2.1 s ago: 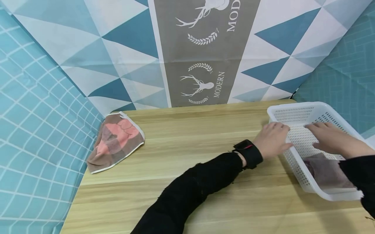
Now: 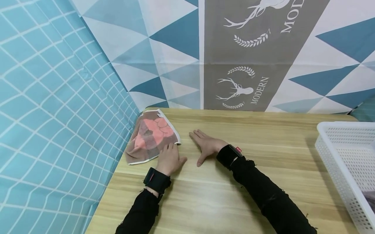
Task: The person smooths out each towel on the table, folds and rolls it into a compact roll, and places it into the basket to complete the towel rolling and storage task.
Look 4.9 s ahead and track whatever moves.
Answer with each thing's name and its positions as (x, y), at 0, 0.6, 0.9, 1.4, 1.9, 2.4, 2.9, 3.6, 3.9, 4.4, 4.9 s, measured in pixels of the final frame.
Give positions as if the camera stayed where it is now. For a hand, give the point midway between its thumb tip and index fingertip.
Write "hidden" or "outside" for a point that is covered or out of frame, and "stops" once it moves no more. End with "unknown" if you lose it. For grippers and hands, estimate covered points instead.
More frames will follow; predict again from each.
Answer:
pink and brown bear towel: (151, 136) (161, 140) (169, 136) (196, 136) (211, 140) (226, 152) (223, 155) (222, 155) (222, 155) (220, 156) (222, 161)
left hand: (178, 153) (184, 149) (174, 148) (154, 138) (140, 126) (130, 127) (156, 125) (161, 168) (159, 176) (159, 175) (152, 173)
right hand: (190, 150) (182, 151) (190, 148) (230, 136) (275, 132) (322, 134) (286, 133) (290, 175) (290, 191) (289, 191) (299, 193)

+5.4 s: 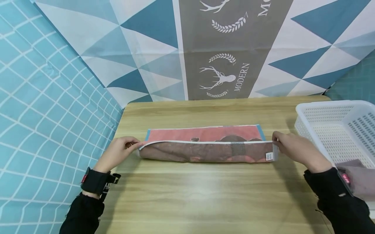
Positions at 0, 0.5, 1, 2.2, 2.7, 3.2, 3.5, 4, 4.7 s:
pink and brown bear towel: (207, 146) (205, 141) (204, 139) (205, 140) (205, 140) (207, 138) (207, 139) (211, 139) (213, 140)
left hand: (137, 146) (140, 134) (143, 129) (144, 145) (140, 147) (141, 147) (143, 148) (146, 150) (152, 152)
right hand: (272, 144) (265, 126) (262, 122) (238, 138) (211, 140) (153, 139) (143, 139) (145, 137) (156, 137)

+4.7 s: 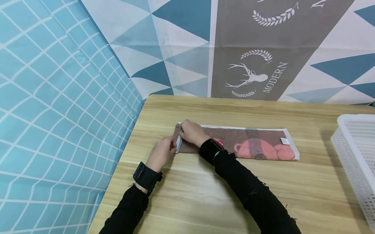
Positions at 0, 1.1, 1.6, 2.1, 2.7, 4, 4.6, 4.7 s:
pink and brown bear towel: (236, 142) (241, 143) (243, 142) (244, 142) (249, 141) (243, 145) (248, 146) (248, 147)
left hand: (172, 149) (184, 149) (185, 149) (185, 148) (198, 148) (192, 140) (199, 143) (198, 143)
right hand: (177, 134) (182, 132) (190, 127) (184, 133) (196, 130) (192, 123) (204, 124) (204, 125)

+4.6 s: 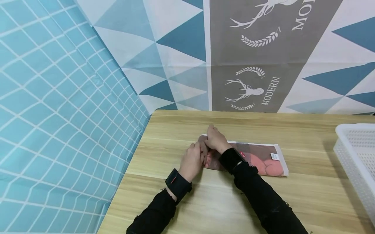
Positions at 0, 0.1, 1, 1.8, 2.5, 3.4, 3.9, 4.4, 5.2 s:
pink and brown bear towel: (246, 156) (246, 156) (246, 157) (241, 155) (221, 161) (217, 175) (209, 174) (209, 177) (208, 170)
left hand: (198, 152) (198, 153) (200, 157) (203, 153) (204, 154) (198, 153) (198, 156) (199, 158) (201, 160)
right hand: (204, 134) (204, 136) (201, 133) (201, 135) (203, 140) (207, 147) (212, 155) (210, 164) (208, 160)

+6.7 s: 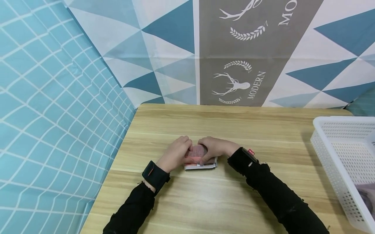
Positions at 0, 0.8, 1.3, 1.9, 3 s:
pink and brown bear towel: (197, 155) (200, 160) (225, 153) (280, 148) outside
left hand: (190, 158) (200, 161) (224, 157) (276, 152) outside
right hand: (197, 158) (199, 162) (226, 158) (280, 156) outside

